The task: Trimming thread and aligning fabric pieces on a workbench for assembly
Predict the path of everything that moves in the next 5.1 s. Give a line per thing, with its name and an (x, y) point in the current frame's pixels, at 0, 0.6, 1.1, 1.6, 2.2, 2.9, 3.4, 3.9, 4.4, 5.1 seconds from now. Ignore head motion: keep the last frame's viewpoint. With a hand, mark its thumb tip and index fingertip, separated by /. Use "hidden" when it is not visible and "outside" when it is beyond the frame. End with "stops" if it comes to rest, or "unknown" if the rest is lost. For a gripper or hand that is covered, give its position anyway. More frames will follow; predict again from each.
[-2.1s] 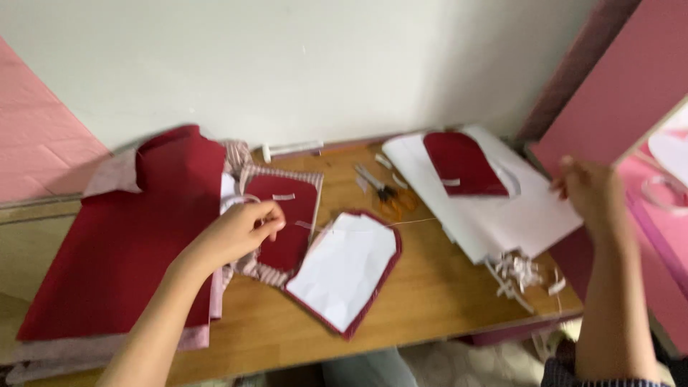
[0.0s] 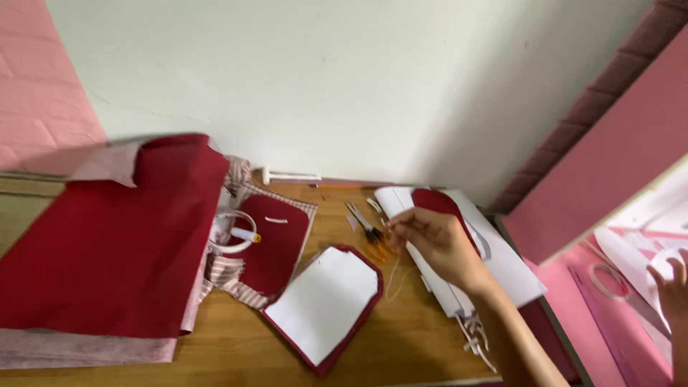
red-edged fabric panel with white backing: (324, 305) (324, 305) (324, 305) (335, 300) (328, 308) (332, 300) (328, 293) (329, 293) (330, 293) (357, 289)
needle with white thread: hidden hidden hidden (355, 241) (343, 248) (353, 241) (359, 236) (351, 232) stops
right hand: (397, 230)/(385, 226) (400, 222)/(388, 213) (448, 208)/(447, 176) (356, 246)/(356, 245) (346, 248)/(341, 243) (354, 239)/(350, 239) (370, 236)/(364, 230) (361, 239)/(350, 233) (360, 240)/(353, 237) (358, 233)/(359, 235)

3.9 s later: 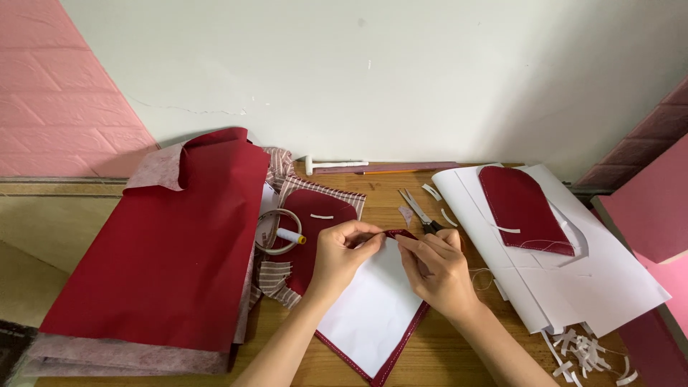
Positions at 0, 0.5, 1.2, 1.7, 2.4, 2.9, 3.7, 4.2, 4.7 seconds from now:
red-edged fabric panel with white backing: (373, 303) (375, 303) (406, 297) (394, 290) (371, 314) (377, 307) (383, 314) stops
needle with white thread: (394, 238) (396, 237) (399, 232) (399, 229) (399, 254) (508, 233) (411, 230) (406, 242) (407, 247)
left hand: (383, 239)/(383, 231) (386, 241)/(386, 234) (395, 238)/(395, 227) (390, 236)/(391, 226) (396, 255)/(398, 251) (390, 240)/(391, 236) (402, 251)/(404, 243) (401, 248)/(404, 244) (402, 256)/(406, 253)
right hand: (407, 245)/(394, 240) (407, 247)/(398, 245) (404, 236)/(405, 239) (403, 233)/(402, 238) (400, 249)/(401, 251) (663, 212)/(662, 225) (420, 230)/(416, 225) (412, 240)/(408, 239) (412, 245)/(411, 248)

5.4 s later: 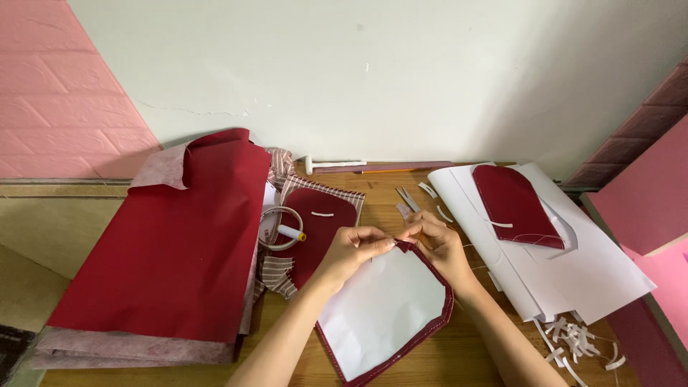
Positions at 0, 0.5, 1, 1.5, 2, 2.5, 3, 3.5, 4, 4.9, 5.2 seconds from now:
red-edged fabric panel with white backing: (383, 307) (385, 312) (382, 307) (384, 311) (372, 298) (370, 291) (378, 291) (376, 291) (373, 293) (373, 293) (381, 295)
left hand: (395, 245)/(396, 242) (396, 249)/(396, 244) (393, 243)/(393, 238) (397, 248)/(398, 241) (388, 237)/(383, 235) (377, 229)/(376, 224) (376, 224)/(382, 226) (382, 228)/(384, 224) (380, 230)/(380, 230) (387, 233)/(385, 228) (394, 237)/(393, 235)
right hand: (398, 240)/(397, 240) (401, 237)/(400, 240) (397, 234)/(398, 219) (405, 239)/(403, 223) (428, 245)/(424, 247) unknown

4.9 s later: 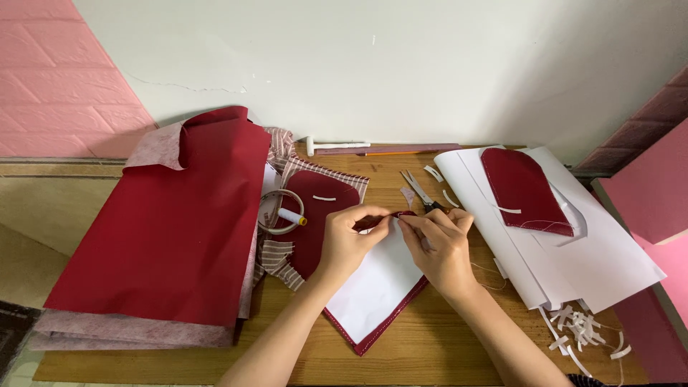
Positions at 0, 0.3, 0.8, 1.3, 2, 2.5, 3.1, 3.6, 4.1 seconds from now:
red-edged fabric panel with white backing: (375, 279) (383, 282) (382, 283) (385, 282) (384, 298) (384, 301) (385, 296) (389, 288) (387, 290)
needle with white thread: (398, 217) (400, 219) (394, 219) (400, 216) (455, 208) (498, 207) (550, 205) (410, 222) (408, 224)
left hand: (391, 219)/(390, 213) (398, 223)/(398, 220) (381, 216)/(382, 213) (391, 221)/(392, 216) (401, 234)/(403, 231) (404, 238)/(408, 233) (400, 233)/(405, 228) stops
right hand: (406, 221)/(403, 220) (406, 222)/(405, 222) (398, 224)/(400, 227) (414, 209)/(415, 217) (485, 203)/(473, 195) unknown

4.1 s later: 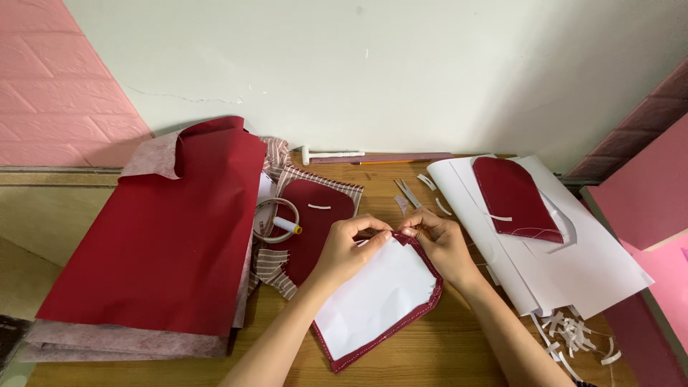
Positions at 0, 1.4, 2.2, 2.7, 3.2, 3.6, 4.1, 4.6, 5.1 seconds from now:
needle with white thread: (397, 231) (397, 237) (408, 218) (425, 231) (402, 232) (387, 232) (389, 227) stops
left hand: (388, 235)/(393, 231) (395, 242)/(395, 240) (394, 241)/(391, 236) (376, 229)/(372, 234) (374, 227)/(374, 225) (381, 224)/(380, 218) (380, 225)/(380, 220) (376, 223)/(374, 213) (383, 227)/(381, 219)
right hand: (401, 230)/(400, 232) (402, 237)/(401, 240) (414, 226)/(407, 221) (458, 234)/(456, 236) unknown

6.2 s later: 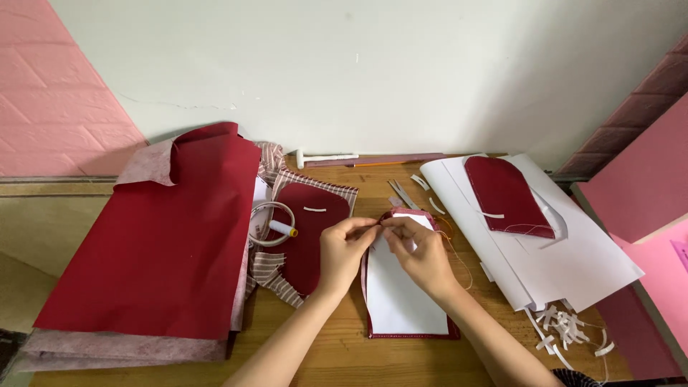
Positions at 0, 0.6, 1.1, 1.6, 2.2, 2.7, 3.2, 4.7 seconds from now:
red-edged fabric panel with white backing: (405, 277) (400, 283) (398, 280) (395, 291) (375, 302) (368, 301) stops
needle with white thread: (381, 224) (386, 226) (382, 226) (386, 229) (400, 236) (435, 241) (461, 244) (396, 241)
left hand: (378, 230)/(377, 223) (381, 234)/(382, 229) (375, 228)/(377, 223) (385, 233)/(385, 229) (390, 242)/(393, 243) (385, 243)/(388, 240) (388, 241)/(391, 241) (389, 247)/(394, 243)
right hand: (384, 234)/(380, 229) (392, 233)/(389, 236) (389, 234)/(390, 239) (390, 235)/(392, 242) (422, 221)/(415, 223) unknown

